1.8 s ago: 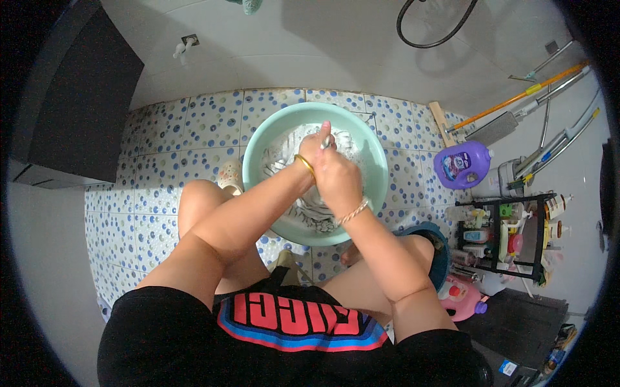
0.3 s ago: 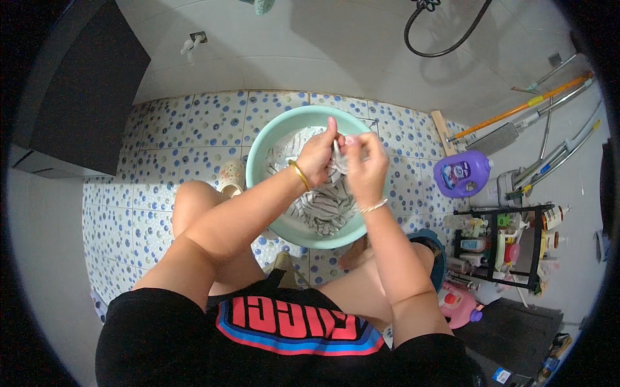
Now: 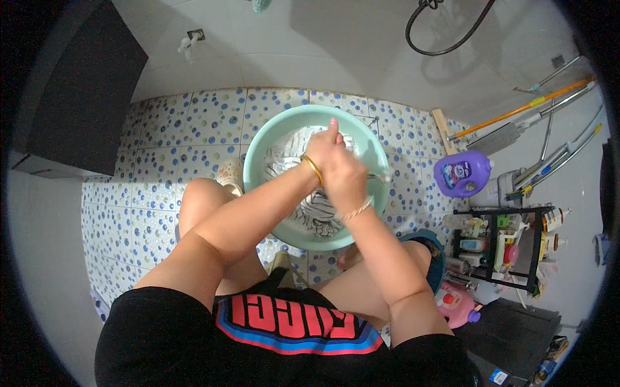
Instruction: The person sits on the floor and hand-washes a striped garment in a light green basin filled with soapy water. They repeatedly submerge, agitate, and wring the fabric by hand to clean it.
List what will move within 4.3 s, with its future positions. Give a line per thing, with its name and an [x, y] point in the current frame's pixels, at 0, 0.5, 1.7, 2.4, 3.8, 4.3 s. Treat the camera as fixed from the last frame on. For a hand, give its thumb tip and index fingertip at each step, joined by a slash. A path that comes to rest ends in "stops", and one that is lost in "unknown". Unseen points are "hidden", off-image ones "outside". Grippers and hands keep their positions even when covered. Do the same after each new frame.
white striped garment: [314, 186] [327, 187] [311, 187] [324, 186] [323, 188] [331, 177]
left hand: [337, 122]/[339, 144] [354, 159]/[338, 156] [330, 129]/[335, 144] [348, 137]/[341, 151] [345, 125]/[352, 140] [342, 151]/[329, 143]
right hand: [334, 141]/[340, 155] [365, 158]/[372, 168] [325, 141]/[328, 153] [354, 149]/[362, 157] [352, 127]/[359, 144] [402, 130]/[402, 132]

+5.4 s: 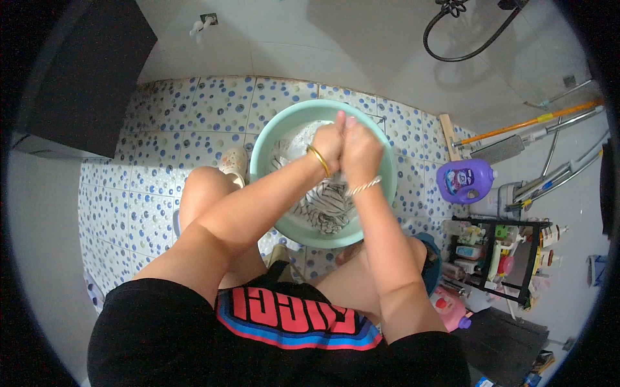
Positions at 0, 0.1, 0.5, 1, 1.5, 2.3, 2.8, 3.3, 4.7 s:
white striped garment: [325, 185] [323, 186] [322, 182] [332, 184] [323, 185] [323, 187] [322, 192] [321, 188] [337, 175]
left hand: [339, 110]/[347, 129] [339, 111]/[346, 131] [342, 116]/[351, 133] [359, 136]/[346, 136] [336, 115]/[343, 126] [348, 133]/[355, 144] [311, 161]/[304, 151] [340, 140]/[341, 153] [355, 107]/[357, 113]
right hand: [345, 126]/[347, 140] [347, 126]/[349, 139] [340, 130]/[343, 143] [366, 152]/[373, 154] [354, 130]/[355, 136] [356, 114]/[356, 133] [324, 161]/[324, 162] [335, 131]/[334, 142] [367, 148]/[368, 146]

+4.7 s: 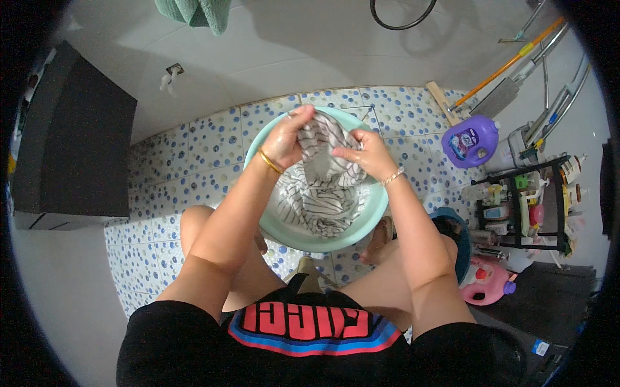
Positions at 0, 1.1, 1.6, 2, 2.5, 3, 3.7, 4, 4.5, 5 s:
white striped garment: [321, 177] [323, 177] [318, 171] [319, 189] [316, 189] [307, 173] [320, 185] [319, 179] [319, 166] [321, 162]
left hand: [314, 108]/[319, 113] [331, 123]/[328, 133] [282, 107]/[291, 110] [303, 120]/[315, 133] [307, 120]/[316, 138] [269, 105]/[278, 107] [319, 119]/[327, 132] [311, 114]/[324, 130] [286, 109]/[292, 113] [280, 106]/[283, 111]
right hand: [343, 142]/[346, 140] [348, 99]/[342, 119] [347, 123]/[344, 117] [316, 122]/[324, 134] [312, 122]/[321, 135] [327, 159]/[343, 153] [307, 151]/[315, 144] [307, 145]/[314, 148] [379, 107]/[365, 115] [395, 103]/[383, 111]

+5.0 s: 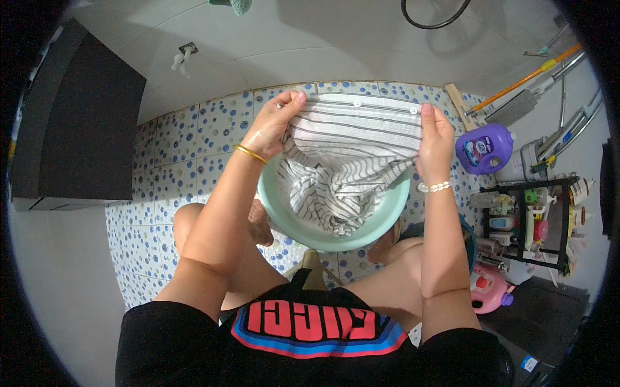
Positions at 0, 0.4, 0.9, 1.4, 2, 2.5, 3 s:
white striped garment: [345, 161] [341, 179] [335, 185] [340, 181] [336, 187] stops
left hand: [305, 97]/[306, 102] [286, 153]/[276, 131] [295, 181]/[295, 163] [322, 132]/[320, 131] [318, 141]/[324, 144] [333, 135]/[342, 148] [349, 131]/[351, 144]
right hand: [427, 106]/[412, 114] [415, 142]/[419, 137] [368, 175]/[364, 168] [369, 133]/[371, 138] [316, 148]/[320, 149] [329, 141]/[329, 151] [356, 128]/[357, 142]

